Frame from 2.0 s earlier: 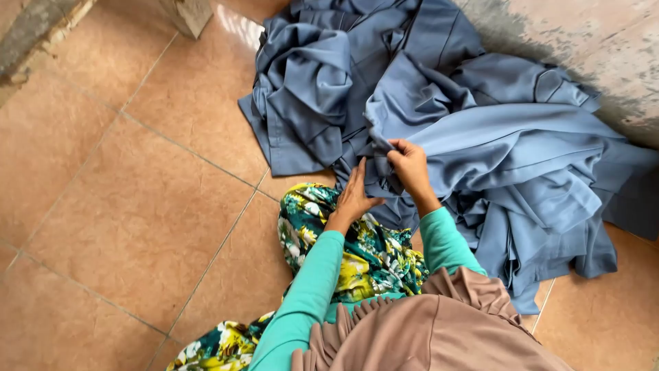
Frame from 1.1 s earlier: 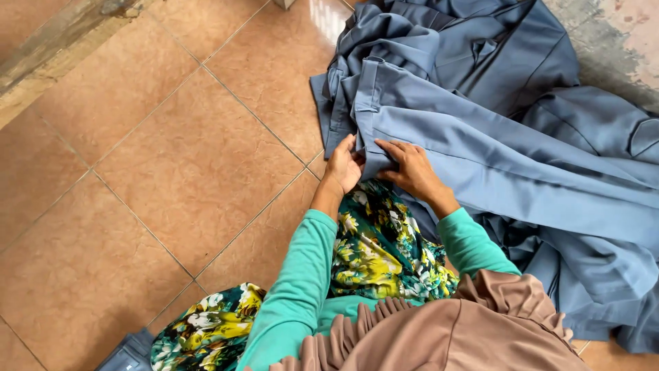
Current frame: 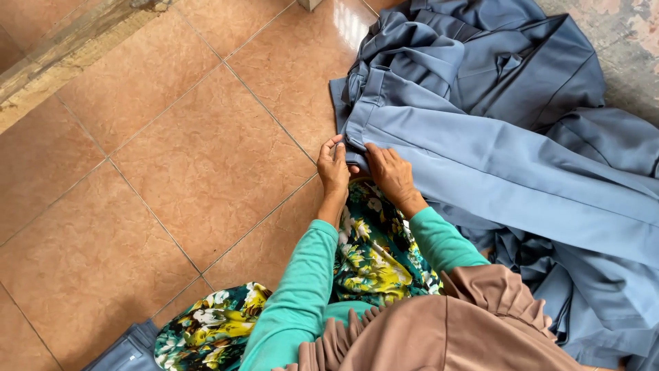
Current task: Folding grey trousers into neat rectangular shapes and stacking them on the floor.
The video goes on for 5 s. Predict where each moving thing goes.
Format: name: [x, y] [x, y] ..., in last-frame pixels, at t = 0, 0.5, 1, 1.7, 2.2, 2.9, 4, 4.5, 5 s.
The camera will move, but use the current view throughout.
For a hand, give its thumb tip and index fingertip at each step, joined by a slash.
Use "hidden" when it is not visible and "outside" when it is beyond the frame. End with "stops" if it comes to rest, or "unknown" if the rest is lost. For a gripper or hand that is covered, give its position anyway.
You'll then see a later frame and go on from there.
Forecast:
grey trousers: [499, 173] [504, 171] [519, 167] [425, 133] [414, 138] [319, 150] [237, 190] [235, 188] [224, 196]
left hand: [341, 145]/[341, 136] [362, 136]/[356, 147] [363, 65]/[361, 82] [228, 155]/[226, 164] [265, 171]/[266, 191] [161, 226]/[180, 233] [214, 257]/[218, 253] [219, 268]/[196, 259] [212, 283]/[205, 277]
right hand: [368, 154]/[366, 145] [381, 164]/[377, 158] [456, 169]/[465, 176] [435, 158]/[434, 151] [409, 167]/[401, 161] [320, 185]/[310, 183] [250, 209]/[239, 205] [248, 227]/[242, 203] [238, 209]/[229, 219]

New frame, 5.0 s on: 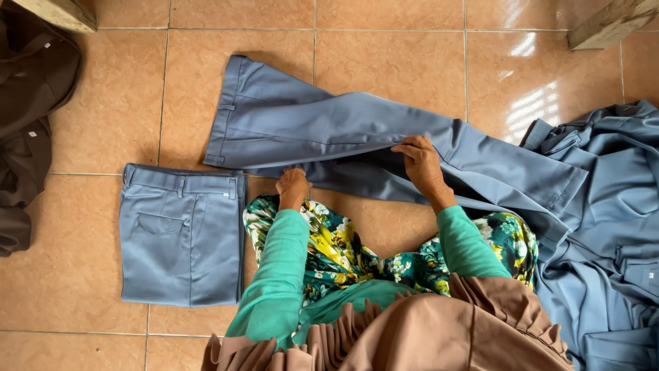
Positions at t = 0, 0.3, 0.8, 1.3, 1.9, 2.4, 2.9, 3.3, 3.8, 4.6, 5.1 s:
grey trousers: [391, 129] [387, 126] [371, 135] [370, 119] [375, 126] [344, 130] [324, 124] [315, 128] [314, 137] stops
left hand: [307, 185]/[303, 175] [311, 132]/[319, 138] [301, 85]/[304, 94] [299, 94]/[296, 104] [306, 133]/[305, 134] [251, 144]/[248, 143] [296, 109]/[277, 127] [244, 89]/[247, 96] [285, 161]/[283, 171] [320, 176]/[320, 178] [345, 177]/[341, 177]
right hand: [406, 149]/[393, 150] [411, 147]/[397, 144] [446, 99]/[443, 83] [408, 169]/[410, 153] [455, 108]/[456, 107] [413, 182]/[412, 166] [449, 133]/[462, 109] [505, 107]/[507, 97] [486, 178]/[490, 169] [477, 184]/[497, 177] [471, 178]/[485, 183]

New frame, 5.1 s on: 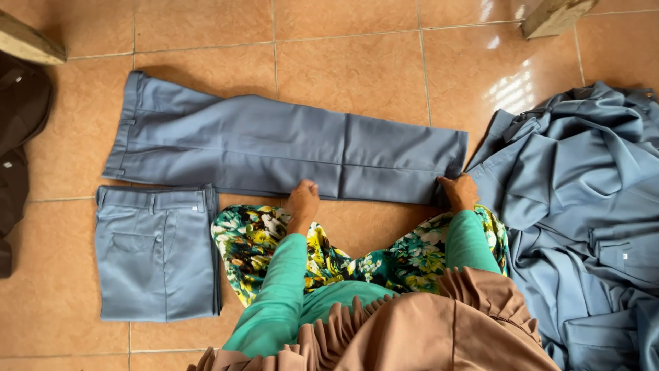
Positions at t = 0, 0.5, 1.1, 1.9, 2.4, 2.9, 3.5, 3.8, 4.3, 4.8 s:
grey trousers: [283, 147] [300, 150] [297, 150] [309, 158] [298, 156] [300, 154] [324, 149] [321, 154] [315, 150] [319, 147]
left hand: [316, 186]/[313, 187] [358, 203]/[357, 195] [357, 203]/[352, 200] [419, 227]/[419, 222] [357, 205]/[357, 210] [314, 178]/[309, 163] [322, 145]/[321, 147] [310, 110]/[305, 95] [239, 110]/[224, 102] [214, 144]/[198, 150]
right hand: [440, 178]/[455, 181] [474, 183]/[482, 175] [483, 176]/[490, 168] [418, 151]/[429, 141] [376, 172]/[372, 164] [424, 171]/[432, 163] [420, 154]/[426, 139] [347, 151]/[345, 135] [348, 153]/[350, 137] [353, 152]/[356, 137]

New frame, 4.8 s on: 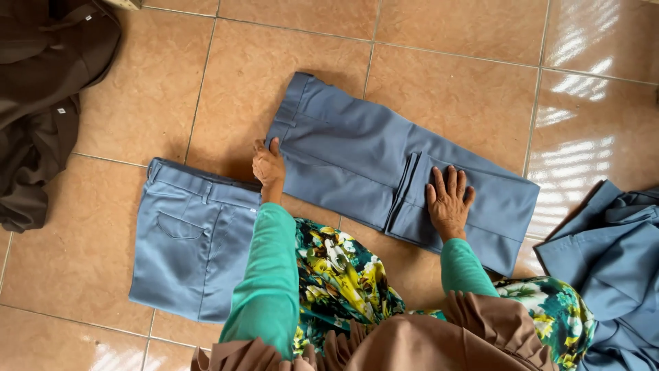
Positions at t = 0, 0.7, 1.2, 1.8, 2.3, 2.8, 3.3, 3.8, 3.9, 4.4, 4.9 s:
grey trousers: [391, 170] [392, 173] [394, 176] [392, 175] [387, 172] [391, 172] [386, 175] [386, 172] [384, 174] [387, 180] [452, 222]
left hand: [277, 138]/[259, 140] [373, 221]/[373, 217] [372, 225]/[374, 220] [394, 204]/[381, 191] [386, 197]/[380, 186] [385, 197]/[389, 175] [435, 185]/[438, 165] [440, 183]/[445, 163] [417, 175]/[420, 154] [401, 219]/[397, 196] [444, 255]/[451, 239]
right hand: [429, 186]/[436, 169] [385, 240]/[389, 223] [421, 211]/[425, 211] [430, 222]/[431, 217] [496, 237]/[512, 228] [494, 246]/[514, 233] [483, 201]/[499, 186] [480, 193]/[495, 177] [504, 200]/[520, 186] [484, 235]/[494, 229] [562, 245]/[576, 234]

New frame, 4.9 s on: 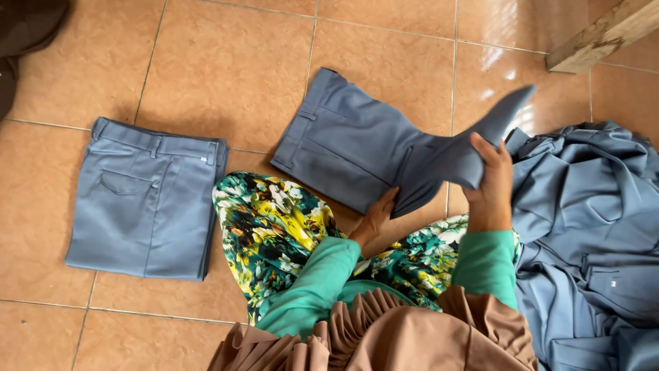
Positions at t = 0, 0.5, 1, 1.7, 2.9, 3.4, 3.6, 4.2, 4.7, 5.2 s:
grey trousers: [391, 155] [369, 160] [369, 156] [364, 159] [330, 171] [371, 139] stops
left hand: [392, 199]/[397, 185] [399, 228]/[387, 226] [317, 165]/[309, 153] [324, 166]/[309, 144] [334, 143]/[317, 145] [302, 146]/[300, 145] [325, 163]/[320, 159] [336, 167]/[340, 168] [320, 140]/[320, 146] [345, 148]/[333, 154]
right hand: [471, 137]/[481, 128] [381, 184]/[397, 164] [383, 201]/[390, 175] [389, 196]/[394, 172] [382, 206]/[374, 190] [405, 196]/[422, 184] [407, 194]/[417, 190] [421, 186]/[420, 187] [439, 183]/[435, 185] [409, 191]/[410, 196]

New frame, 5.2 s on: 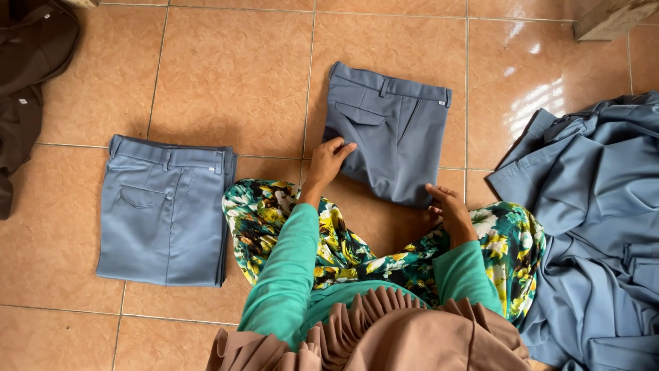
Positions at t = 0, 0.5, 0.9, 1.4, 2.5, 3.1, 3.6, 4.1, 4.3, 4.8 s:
left hand: [355, 148]/[343, 154] [338, 123]/[327, 133] [335, 172]/[319, 169] [327, 157]/[331, 141] [337, 128]/[334, 109] [385, 152]/[381, 131] [323, 175]/[321, 171] [323, 183]/[322, 182] [324, 177]/[322, 175] [325, 176]/[321, 173]
right hand: [426, 186]/[427, 191] [452, 159]/[454, 168] [431, 186]/[451, 175] [447, 176]/[473, 160] [447, 144]/[452, 138] [414, 149]/[430, 134] [451, 191]/[449, 178] [436, 201]/[441, 199] [433, 204]/[436, 202] [430, 204]/[433, 206]

